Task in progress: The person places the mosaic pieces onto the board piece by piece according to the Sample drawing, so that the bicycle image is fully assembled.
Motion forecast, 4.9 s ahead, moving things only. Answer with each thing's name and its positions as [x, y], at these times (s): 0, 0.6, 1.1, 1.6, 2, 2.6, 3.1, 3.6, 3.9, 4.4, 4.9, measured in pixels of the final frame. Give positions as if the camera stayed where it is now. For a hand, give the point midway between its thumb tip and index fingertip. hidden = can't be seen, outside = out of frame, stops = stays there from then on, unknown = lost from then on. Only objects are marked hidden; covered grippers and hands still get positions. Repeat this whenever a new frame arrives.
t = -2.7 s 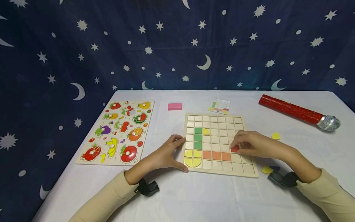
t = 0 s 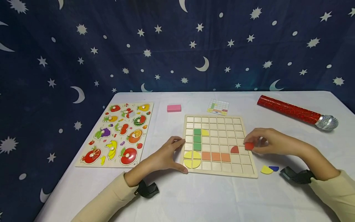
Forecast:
red square mosaic piece: [250, 146] [243, 150] stops
yellow quarter-circle mosaic piece: [266, 170] [266, 170] [266, 170] [266, 170] [266, 170] [264, 167] [260, 160] [261, 161] [260, 161] [259, 159] [258, 159]
right hand: [250, 149] [246, 153] [246, 153] [250, 154] [261, 163] [266, 170] [260, 163] [262, 163] stops

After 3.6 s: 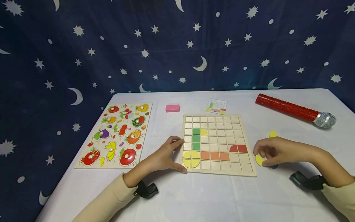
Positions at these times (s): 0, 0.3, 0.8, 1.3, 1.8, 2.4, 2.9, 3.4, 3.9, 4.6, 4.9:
yellow quarter-circle mosaic piece: [260, 160] [259, 160] [257, 158] [257, 157] [244, 158] [239, 158] [236, 157] stops
right hand: [261, 161] [260, 161] [262, 160] [261, 160] [250, 161] [242, 161] [238, 161] [237, 161] [239, 159] [259, 144] [266, 139]

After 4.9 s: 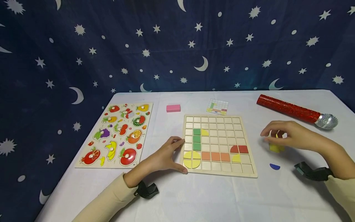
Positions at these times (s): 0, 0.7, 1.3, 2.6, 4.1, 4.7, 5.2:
yellow quarter-circle mosaic piece: hidden [274, 136] [273, 134] [275, 135] [253, 151] [246, 159] [244, 159]
right hand: [267, 140] [277, 138] [276, 137] [274, 138] [252, 155] [246, 162] [247, 161]

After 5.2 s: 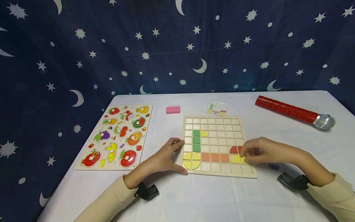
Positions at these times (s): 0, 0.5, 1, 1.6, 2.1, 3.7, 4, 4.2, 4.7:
yellow quarter-circle mosaic piece: hidden hidden hidden [277, 146] [277, 147] [268, 146] [266, 146] [263, 148] [255, 153]
right hand: [246, 161] [250, 157] [263, 151] [273, 149] [272, 151] [269, 148] [266, 149] [264, 151] [256, 157]

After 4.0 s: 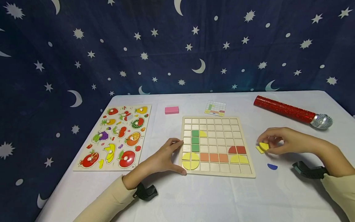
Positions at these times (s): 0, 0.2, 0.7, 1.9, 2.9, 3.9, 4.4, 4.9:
yellow quarter-circle mosaic piece: [264, 146] [261, 148] [254, 153] [236, 167] stops
right hand: [265, 149] [262, 151] [254, 157] [238, 172] [242, 161] [258, 151] [261, 153] [262, 151]

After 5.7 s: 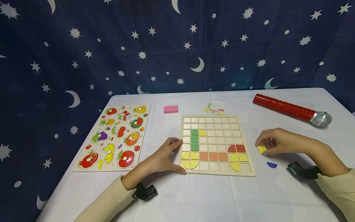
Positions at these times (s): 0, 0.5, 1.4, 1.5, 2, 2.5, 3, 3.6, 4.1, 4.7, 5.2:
yellow quarter-circle mosaic piece: [262, 149] [260, 150] [250, 163] [249, 165] [245, 167] stops
blue semicircle mosaic piece: [272, 165] [272, 165] [272, 165] [272, 165] [272, 165] [272, 165] [272, 165] [269, 163] [263, 157] [262, 157] [253, 154]
right hand: [261, 153] [260, 153] [250, 167] [249, 169] [247, 170] [248, 169] [260, 163] [268, 164] [266, 161] [264, 161] [254, 158]

